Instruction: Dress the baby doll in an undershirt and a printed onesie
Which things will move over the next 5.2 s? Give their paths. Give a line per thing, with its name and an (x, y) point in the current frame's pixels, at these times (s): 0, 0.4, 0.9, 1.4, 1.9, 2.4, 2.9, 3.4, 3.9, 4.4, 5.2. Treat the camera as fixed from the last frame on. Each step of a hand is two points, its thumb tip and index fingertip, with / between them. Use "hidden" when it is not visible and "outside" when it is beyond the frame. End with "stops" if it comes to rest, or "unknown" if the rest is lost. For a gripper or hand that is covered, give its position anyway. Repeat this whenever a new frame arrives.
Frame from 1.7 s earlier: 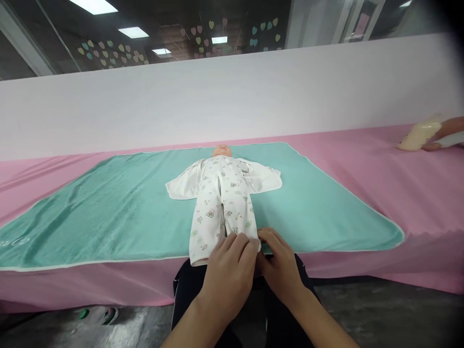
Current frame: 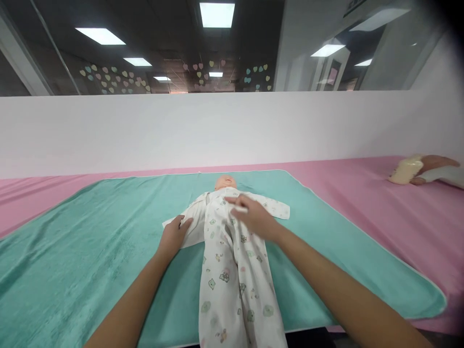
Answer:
baby doll in white printed outfit: (228, 222) (236, 224) (247, 226) (240, 227) (249, 228) (245, 227) (233, 223) (227, 223) (231, 221) stops
left hand: (191, 218)/(189, 223) (201, 213)/(194, 224) (251, 231)/(241, 244) (226, 205)/(223, 197) (232, 193)/(233, 198) (236, 199)/(231, 200) (227, 194)/(227, 196) (222, 198)/(222, 200) (225, 195)/(225, 198) (228, 190)/(226, 191) (231, 192)/(228, 193)
right hand: (236, 210)/(240, 213) (256, 229)/(258, 230) (257, 240)/(265, 245) (256, 228)/(269, 239) (257, 226)/(271, 236) (264, 220)/(261, 220) (243, 221)/(246, 231) (222, 196)/(228, 194) (234, 189)/(235, 196) (235, 191)/(233, 192) (233, 190)/(230, 191)

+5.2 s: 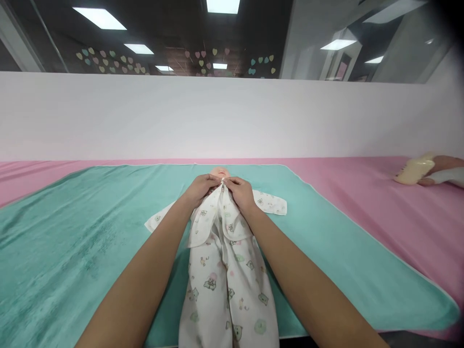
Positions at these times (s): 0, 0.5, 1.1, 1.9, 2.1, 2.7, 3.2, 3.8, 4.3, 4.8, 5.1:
left hand: (223, 182)/(220, 183) (221, 183)/(217, 181) (220, 185)/(217, 179) (218, 185)/(223, 186) (219, 184)/(222, 183) (222, 199)/(219, 198) (222, 189)/(220, 192) (223, 189)/(220, 194) (224, 194)/(221, 189) stops
right hand: (225, 180)/(223, 181) (222, 187)/(215, 188) (223, 188)/(224, 185) (232, 188)/(233, 183) (237, 187)/(234, 182) (224, 198)/(228, 198) (230, 192)/(229, 193) (228, 194)/(224, 197) (224, 195)/(219, 203) (225, 198)/(225, 202) (224, 198)/(227, 194)

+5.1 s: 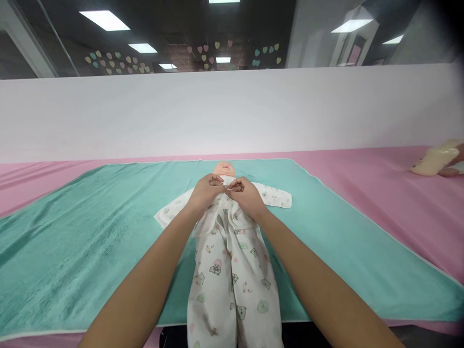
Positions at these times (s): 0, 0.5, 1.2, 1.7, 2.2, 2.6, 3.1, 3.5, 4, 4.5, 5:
left hand: (226, 188)/(223, 183) (226, 189)/(225, 184) (225, 188)/(216, 182) (224, 190)/(218, 186) (223, 191)/(220, 185) (223, 191)/(222, 185) (226, 188)/(226, 186) (217, 185)/(225, 180) (217, 188)/(228, 181) stops
right hand: (228, 191)/(231, 187) (227, 190)/(230, 187) (228, 190)/(230, 188) (228, 190)/(229, 189) (229, 192)/(230, 190) (230, 191)/(228, 189) (230, 187)/(227, 189) (233, 189)/(226, 189) (236, 191)/(225, 191) (236, 201)/(234, 199) (231, 209)/(238, 209)

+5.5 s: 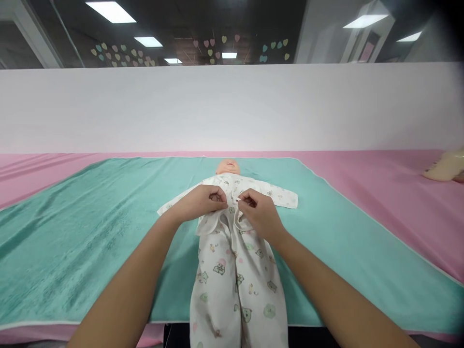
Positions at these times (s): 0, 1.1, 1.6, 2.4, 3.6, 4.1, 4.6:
baby doll in white printed outfit: (230, 208) (230, 208) (229, 209) (231, 208) (240, 227) (231, 213) (230, 211)
left hand: (228, 205)/(225, 207) (233, 200)/(230, 199) (229, 206)/(230, 202) (231, 202)/(230, 202) (210, 247)/(209, 249) (171, 202)/(168, 203) (147, 193)/(144, 191)
right hand: (243, 204)/(241, 207) (238, 208)/(232, 212) (239, 217)/(228, 215) (243, 215)/(232, 214) (269, 245)/(267, 248) (292, 193)/(298, 202) (299, 181)/(301, 188)

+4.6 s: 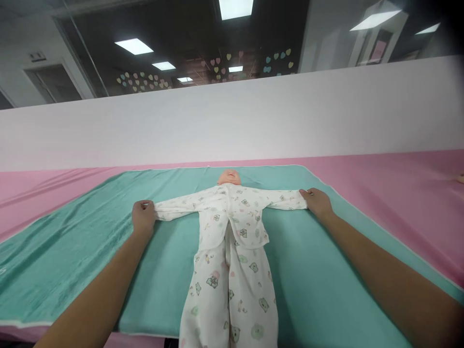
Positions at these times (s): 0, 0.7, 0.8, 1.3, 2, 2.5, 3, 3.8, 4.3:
baby doll in white printed outfit: (230, 221) (229, 220) (229, 218) (230, 223) (233, 226) (232, 224) (231, 224) (238, 192) (238, 192)
left hand: (153, 204)/(151, 202) (226, 217)/(230, 197) (223, 233)/(227, 208) (197, 279)/(196, 236) outside/(208, 323) unknown
right hand: (302, 190)/(305, 197) (239, 220)/(232, 200) (238, 235)/(234, 206) (264, 246)/(261, 237) (275, 282)/(269, 287) (253, 273)/(253, 248) unknown

